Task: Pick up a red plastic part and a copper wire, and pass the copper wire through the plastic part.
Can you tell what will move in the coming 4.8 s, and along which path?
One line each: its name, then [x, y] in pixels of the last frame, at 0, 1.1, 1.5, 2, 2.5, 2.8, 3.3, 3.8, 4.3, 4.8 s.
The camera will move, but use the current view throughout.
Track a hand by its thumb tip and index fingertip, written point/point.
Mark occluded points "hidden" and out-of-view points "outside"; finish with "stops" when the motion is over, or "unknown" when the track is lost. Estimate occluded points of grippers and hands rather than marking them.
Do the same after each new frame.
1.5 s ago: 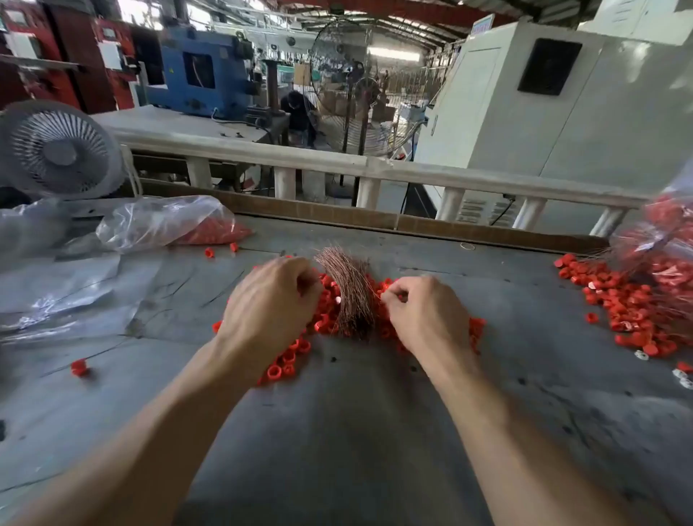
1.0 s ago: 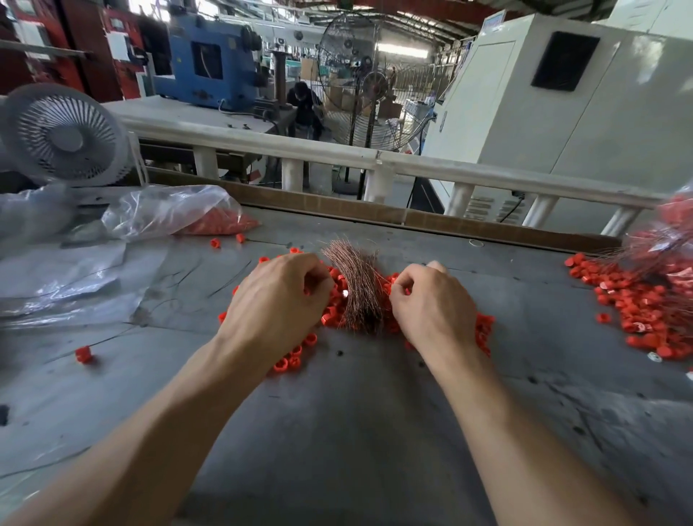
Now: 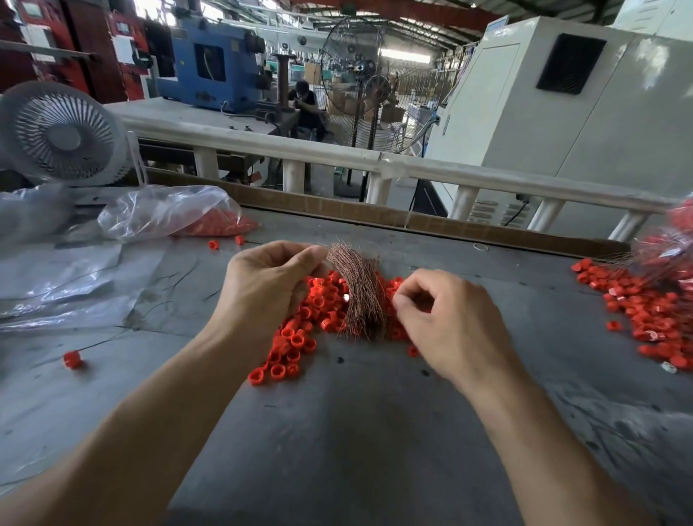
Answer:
thin copper wire: [374, 283] [397, 274] [394, 274] [381, 275] [386, 275] [380, 280] [374, 284] [371, 287] [375, 287] [377, 284]
left hand: [321, 252]/[324, 263] [338, 319]/[327, 310] [339, 293]/[334, 290] [353, 291]/[355, 274] [360, 300]/[369, 276] [359, 300]/[369, 279] [360, 296]/[362, 278] [359, 296]/[362, 279] [360, 295]/[363, 277] [357, 291]/[363, 275]
right hand: [399, 297]/[403, 304] [406, 271]/[398, 276] [403, 275]/[393, 268] [391, 276]/[381, 279] [399, 273]/[388, 274] [390, 279]/[384, 281] [376, 283]/[376, 288] [374, 285]/[374, 295] [377, 286]/[378, 294] [384, 282]/[378, 285]

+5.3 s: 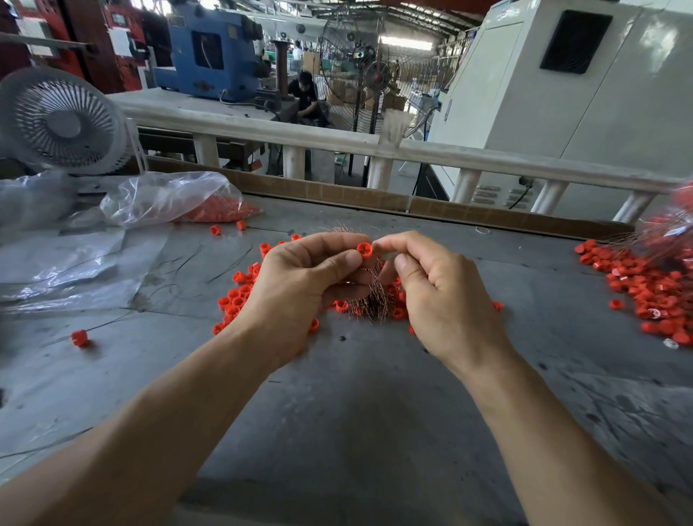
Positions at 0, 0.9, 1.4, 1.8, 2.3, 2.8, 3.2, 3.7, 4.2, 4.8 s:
red plastic cap: [365, 249] [365, 242] [353, 234] [363, 248] [368, 254] [381, 268] [387, 272] [385, 274] [386, 272] [377, 262]
small red plastic insert: hidden hidden hidden hidden hidden [403, 264] [392, 271] [389, 273] [388, 270] [378, 261]
left hand: [355, 260]/[365, 246] [356, 249]/[365, 239] [346, 246]/[351, 232] [355, 259]/[361, 245] [362, 264]/[367, 252] [375, 274]/[381, 263] [379, 281]/[388, 268] [378, 283]/[388, 271] [378, 280]/[387, 268] [370, 268]/[380, 266]
right hand: [400, 255]/[374, 246] [396, 271]/[380, 220] [426, 305]/[433, 314] [419, 300]/[428, 302] [422, 283]/[422, 289] [411, 268]/[408, 259] [397, 275]/[393, 271] [397, 276]/[392, 274] [396, 276]/[389, 273] [386, 270]/[384, 258]

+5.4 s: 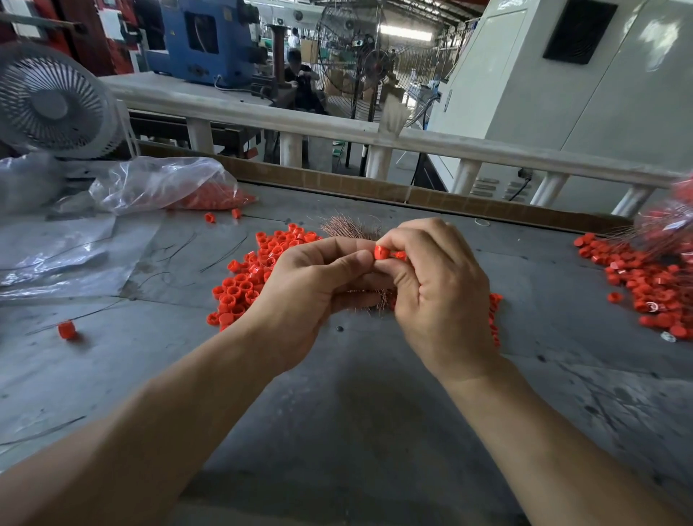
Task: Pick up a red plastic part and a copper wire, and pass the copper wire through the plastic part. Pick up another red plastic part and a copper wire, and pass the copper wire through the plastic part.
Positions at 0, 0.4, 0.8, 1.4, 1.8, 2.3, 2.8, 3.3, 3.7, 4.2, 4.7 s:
red plastic cap: [381, 252] [377, 256] [377, 259] [372, 266] [375, 265] [371, 252] [375, 260] hidden hidden hidden hidden
thin copper wire: hidden hidden hidden hidden hidden hidden hidden [354, 296] [338, 274] [335, 269] hidden
small red plastic insert: [382, 251] [378, 255] [379, 257] [373, 265] [377, 264] [372, 250] [376, 259] hidden hidden hidden hidden
left hand: [367, 260]/[382, 257] [366, 260]/[374, 260] [369, 260]/[378, 259] [365, 264]/[371, 273] [369, 262]/[376, 274] [367, 260]/[370, 254] [365, 267]/[372, 264] [363, 262]/[365, 271] [332, 235]/[335, 246] [316, 233]/[322, 249] [312, 239]/[325, 246]
right hand: [389, 249]/[389, 249] [383, 254]/[384, 253] [386, 254]/[386, 254] [371, 269]/[376, 264] [383, 260]/[384, 266] [388, 260]/[384, 233] [382, 261]/[379, 257] [371, 275]/[371, 270] [379, 280]/[372, 265] [382, 283]/[374, 264] [519, 280]/[519, 277]

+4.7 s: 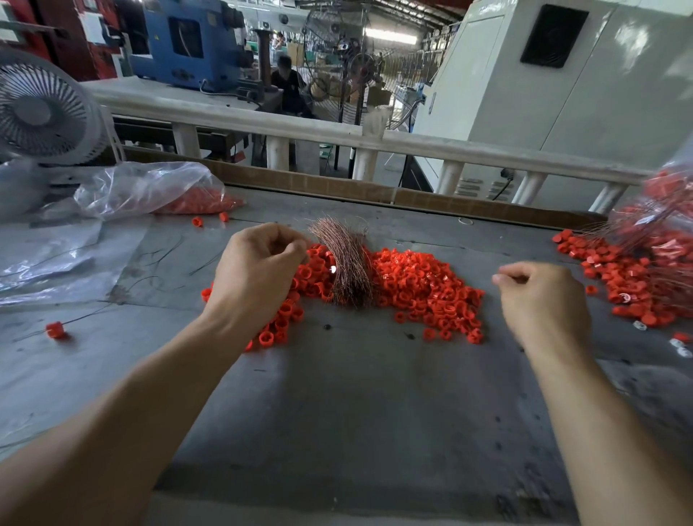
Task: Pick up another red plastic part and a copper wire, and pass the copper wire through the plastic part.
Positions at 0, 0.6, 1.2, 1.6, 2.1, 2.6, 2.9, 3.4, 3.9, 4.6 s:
thin copper wire: hidden hidden hidden hidden hidden [348, 272] [342, 269] [431, 248] [391, 299] [373, 260]
left hand: [298, 240]/[311, 247] [299, 248]/[309, 255] [299, 258]/[313, 256] [345, 284]/[332, 275] [337, 270]/[327, 275] [346, 255]/[341, 264] [336, 247]/[340, 256] [305, 266]/[311, 258] [309, 267]/[314, 260] [339, 260]/[339, 244]
right hand: [499, 275]/[500, 272] [494, 296]/[500, 306] [381, 273]/[377, 275] [362, 275]/[371, 275] [376, 271]/[371, 275] [333, 284]/[329, 276] [338, 273]/[335, 273] [452, 216]/[440, 210] [401, 252]/[392, 243] [379, 249]/[371, 249]

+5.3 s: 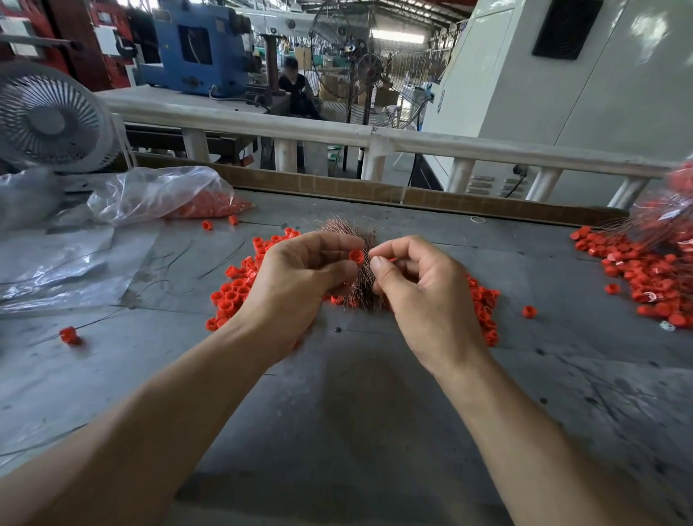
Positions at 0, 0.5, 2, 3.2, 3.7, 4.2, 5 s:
thin copper wire: [370, 260] [371, 262] [372, 264] [372, 267] [371, 270] stops
right hand: [376, 259]/[370, 259] [374, 262]/[369, 266] [375, 264]/[373, 271] [385, 267]/[370, 255] [379, 278]/[357, 266] [372, 282]/[354, 266] [413, 277]/[423, 284]

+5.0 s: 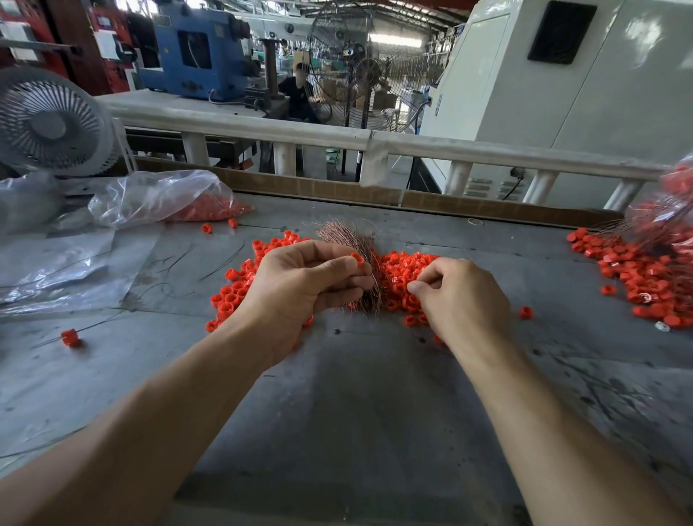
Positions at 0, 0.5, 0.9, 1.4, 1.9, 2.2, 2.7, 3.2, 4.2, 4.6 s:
left hand: [352, 263]/[352, 259] [353, 265]/[353, 260] [354, 264]/[354, 259] [357, 262]/[357, 258] [359, 264]/[360, 257] [358, 262]/[359, 257] [352, 256]/[352, 250] [354, 257]/[355, 252] [359, 268]/[368, 251] [352, 264]/[363, 254]
right hand: [411, 278]/[421, 286] [408, 267]/[412, 275] [381, 261]/[382, 256] [375, 262]/[372, 257] [378, 257]/[376, 256] [378, 253]/[377, 250] [404, 281]/[403, 283] [375, 263]/[365, 260] [372, 266]/[372, 274] [373, 265]/[371, 273]

